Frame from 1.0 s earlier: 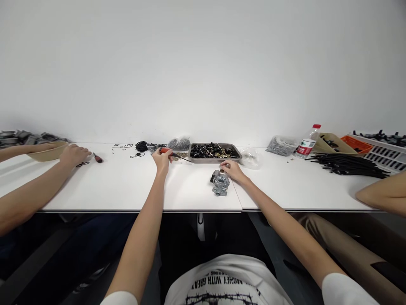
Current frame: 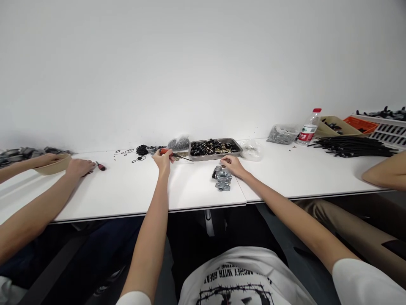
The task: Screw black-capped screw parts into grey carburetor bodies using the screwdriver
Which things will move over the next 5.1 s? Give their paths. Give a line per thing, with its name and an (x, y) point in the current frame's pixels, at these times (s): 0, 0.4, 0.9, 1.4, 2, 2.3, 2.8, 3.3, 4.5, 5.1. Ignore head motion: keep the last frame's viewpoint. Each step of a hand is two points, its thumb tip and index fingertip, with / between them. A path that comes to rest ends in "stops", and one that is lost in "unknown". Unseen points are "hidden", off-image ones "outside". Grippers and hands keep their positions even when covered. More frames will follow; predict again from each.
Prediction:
red-handled screwdriver: (171, 153) (190, 155) (194, 156) (194, 156) (194, 155) (194, 156) (195, 155) (195, 156) (197, 157) (194, 154)
left hand: (172, 150)/(169, 151) (191, 153)/(188, 152) (193, 156)/(191, 153) (193, 156)/(192, 153) (192, 155)/(191, 152) (193, 155)/(192, 152) (193, 155)/(192, 152) (196, 157)/(194, 154) (198, 157)/(196, 154) (193, 153)/(192, 151)

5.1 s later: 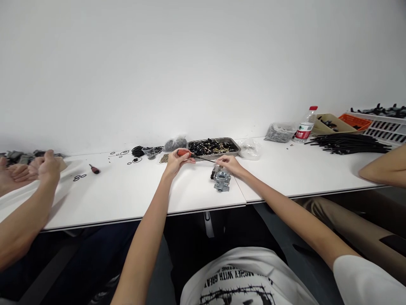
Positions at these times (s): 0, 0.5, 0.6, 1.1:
red-handled screwdriver: (191, 155) (179, 152) (176, 153) (175, 154)
left hand: (190, 154)/(189, 151) (179, 149)/(177, 150) (176, 149)/(175, 150) (175, 150)/(174, 151)
right hand: (216, 161)/(215, 163) (223, 167)/(214, 157) (224, 178)/(212, 162) (216, 184)/(209, 172)

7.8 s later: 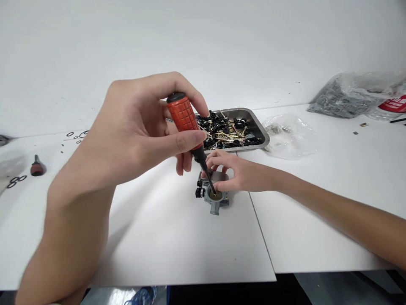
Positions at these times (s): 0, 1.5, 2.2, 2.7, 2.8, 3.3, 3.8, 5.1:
red-handled screwdriver: (191, 137) (218, 141) (215, 141) (220, 141) (226, 137) (225, 139) (220, 138) (221, 139)
left hand: (208, 133)/(211, 119) (230, 157)/(263, 123) (224, 147)/(246, 121) (217, 134)/(267, 105) (233, 143)/(274, 116) (236, 142)/(271, 104) (227, 129)/(267, 100) unknown

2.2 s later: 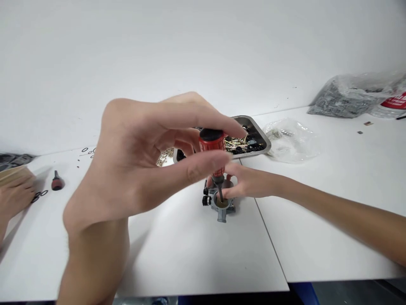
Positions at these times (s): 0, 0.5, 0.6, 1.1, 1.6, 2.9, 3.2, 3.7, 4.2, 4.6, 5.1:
red-handled screwdriver: (214, 157) (219, 156) (226, 152) (224, 153) (219, 153) (220, 155) (220, 160) (220, 152) (224, 161) (220, 158) (218, 157)
left hand: (224, 161)/(243, 136) (217, 148)/(262, 122) (233, 157)/(270, 131) (235, 155)/(266, 120) (226, 143)/(262, 116) (247, 165)/(284, 132) (239, 162)/(266, 107) (238, 158)/(266, 115) (216, 156)/(252, 118) (235, 162)/(263, 125) (237, 162)/(257, 129)

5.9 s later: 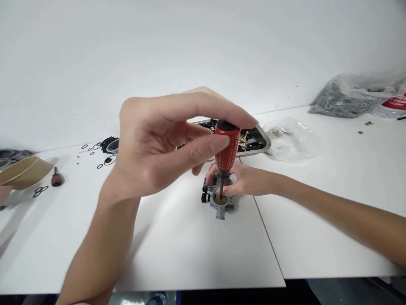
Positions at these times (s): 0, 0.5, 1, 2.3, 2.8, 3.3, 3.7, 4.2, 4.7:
left hand: (226, 146)/(273, 123) (228, 144)/(266, 122) (233, 152)/(272, 127) (237, 155)/(257, 119) (240, 159)/(260, 127) (227, 155)/(257, 118) (241, 158)/(261, 125) (244, 200)/(260, 110) (249, 176)/(264, 133)

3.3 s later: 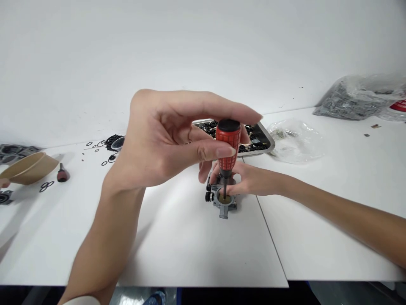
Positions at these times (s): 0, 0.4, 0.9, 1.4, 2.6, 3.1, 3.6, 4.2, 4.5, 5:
left hand: (234, 151)/(266, 113) (249, 154)/(270, 120) (254, 194)/(271, 103) (257, 171)/(273, 128) (252, 154)/(278, 102) (247, 143)/(273, 114) (257, 164)/(251, 118) (245, 165)/(248, 141) (235, 151)/(267, 122) (264, 171)/(263, 127)
right hand: (220, 194)/(214, 183) (218, 194)/(213, 184) (220, 193)/(213, 184) (219, 194)/(212, 184) (218, 194)/(212, 184) (219, 193)/(212, 184) (219, 193)/(211, 184) (221, 194)/(208, 174) stops

